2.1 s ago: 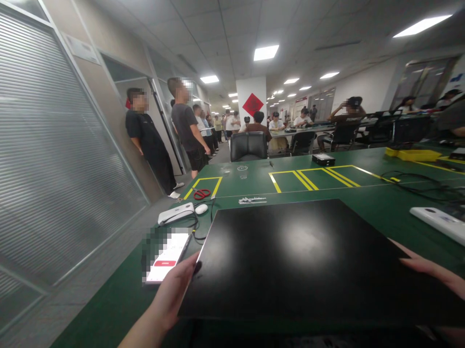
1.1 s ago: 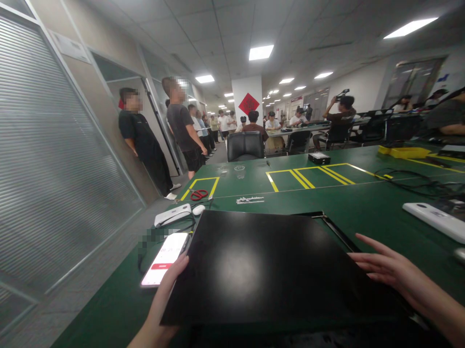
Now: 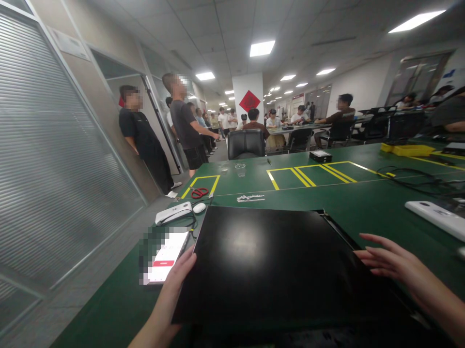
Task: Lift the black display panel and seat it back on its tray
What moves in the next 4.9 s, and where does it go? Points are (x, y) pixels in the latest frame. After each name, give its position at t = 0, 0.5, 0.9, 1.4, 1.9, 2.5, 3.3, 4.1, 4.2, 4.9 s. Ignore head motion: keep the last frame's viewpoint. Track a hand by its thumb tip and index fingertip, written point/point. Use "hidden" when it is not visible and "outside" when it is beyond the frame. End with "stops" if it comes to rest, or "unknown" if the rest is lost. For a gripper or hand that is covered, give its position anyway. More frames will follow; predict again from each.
black display panel: (267, 256) (272, 257) (272, 257) (275, 258) (278, 258) (279, 261) (279, 263) (281, 263) (281, 264) (282, 266)
left hand: (199, 248)/(200, 246) (205, 251)/(207, 240) (205, 251)/(207, 241) (211, 253)/(213, 241) (213, 255)/(213, 243) (222, 264)/(221, 252) (226, 266)/(224, 256) (221, 259)/(218, 249) (221, 263)/(217, 252) (219, 270)/(218, 260)
right hand: (362, 245)/(359, 235) (366, 243)/(363, 237) (368, 243)/(364, 238) (371, 241)/(369, 240) (368, 245)/(367, 243) (363, 253)/(360, 250) (363, 254)/(361, 254) (367, 253)/(364, 255) stops

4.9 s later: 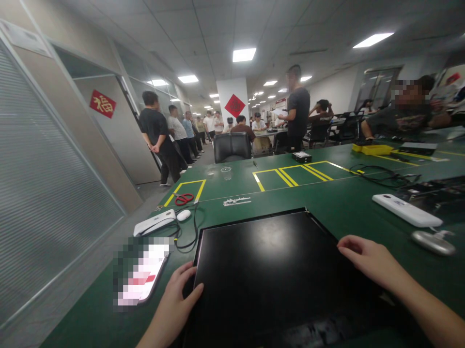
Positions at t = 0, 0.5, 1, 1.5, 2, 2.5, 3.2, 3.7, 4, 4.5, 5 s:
left hand: (199, 281)/(200, 270) (198, 281)/(200, 270) (197, 290)/(199, 270) outside/(224, 313) (204, 333)/(217, 291) (190, 288)/(183, 296) (178, 296)/(174, 302) (185, 279)/(176, 277) (187, 274)/(175, 274) (192, 273)/(183, 261) (192, 272)/(196, 263)

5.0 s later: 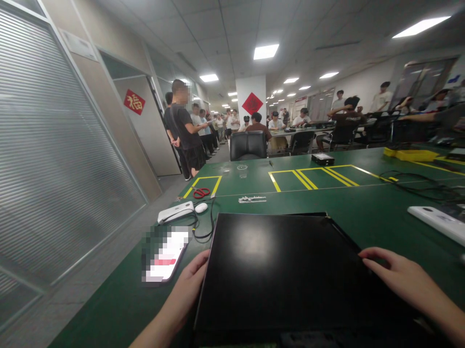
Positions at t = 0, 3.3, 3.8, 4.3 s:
left hand: (219, 258)/(221, 251) (220, 283)/(230, 273) stops

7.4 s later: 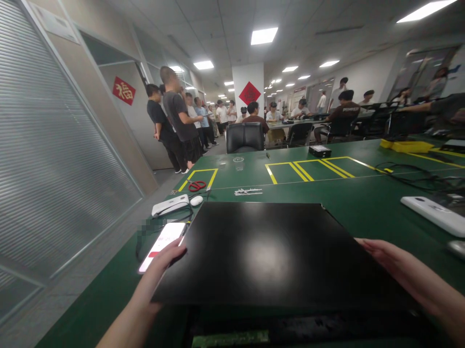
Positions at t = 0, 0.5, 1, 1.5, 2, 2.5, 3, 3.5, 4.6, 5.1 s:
black display panel: (269, 246) (261, 253) (267, 253) (271, 253) (274, 253) stops
left hand: (189, 242)/(192, 234) (191, 252)/(186, 244) (203, 255)/(196, 249) (209, 254)/(206, 249) (214, 253)/(211, 249) (218, 256)/(214, 251) (220, 260)/(216, 254) (219, 260)/(216, 254) (218, 257)/(209, 234) (214, 259)/(211, 235)
right hand: (362, 242)/(347, 242) (356, 239)/(349, 236) (371, 234)/(354, 233) (372, 231)/(359, 237) (363, 235)/(357, 239) (354, 243)/(355, 249) (352, 248)/(354, 253) (354, 248)/(356, 254) (360, 244)/(361, 251) (363, 243)/(362, 252)

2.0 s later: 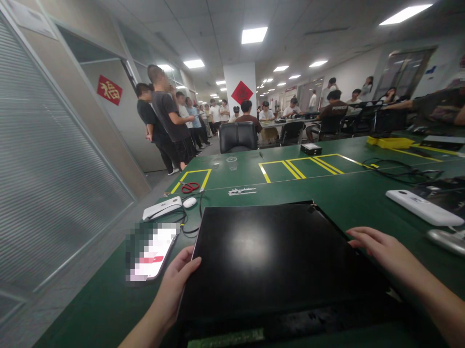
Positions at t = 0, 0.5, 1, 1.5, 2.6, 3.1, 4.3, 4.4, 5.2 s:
left hand: (206, 256)/(203, 253) (210, 259)/(206, 254) (212, 263)/(208, 256) (211, 263)/(209, 257) (210, 261)/(201, 237) (206, 262)/(203, 238) (207, 269)/(204, 252) (207, 269)/(204, 253) (204, 272)/(202, 253)
right hand: (351, 230)/(345, 234) (342, 238)/(343, 243) (340, 243)/(343, 247) (342, 243)/(344, 248) (348, 238)/(349, 245) stops

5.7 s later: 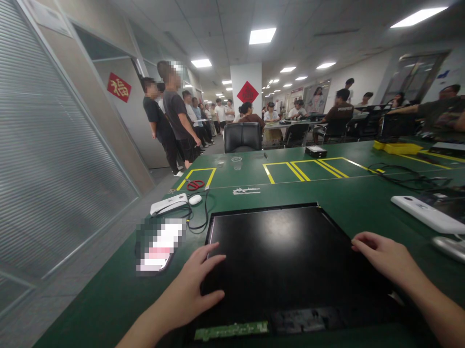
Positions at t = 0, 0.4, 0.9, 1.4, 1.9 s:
left hand: (216, 293)/(226, 260) (209, 324)/(237, 295) (206, 320)/(240, 300) (209, 313)/(235, 295) (205, 257)/(195, 272)

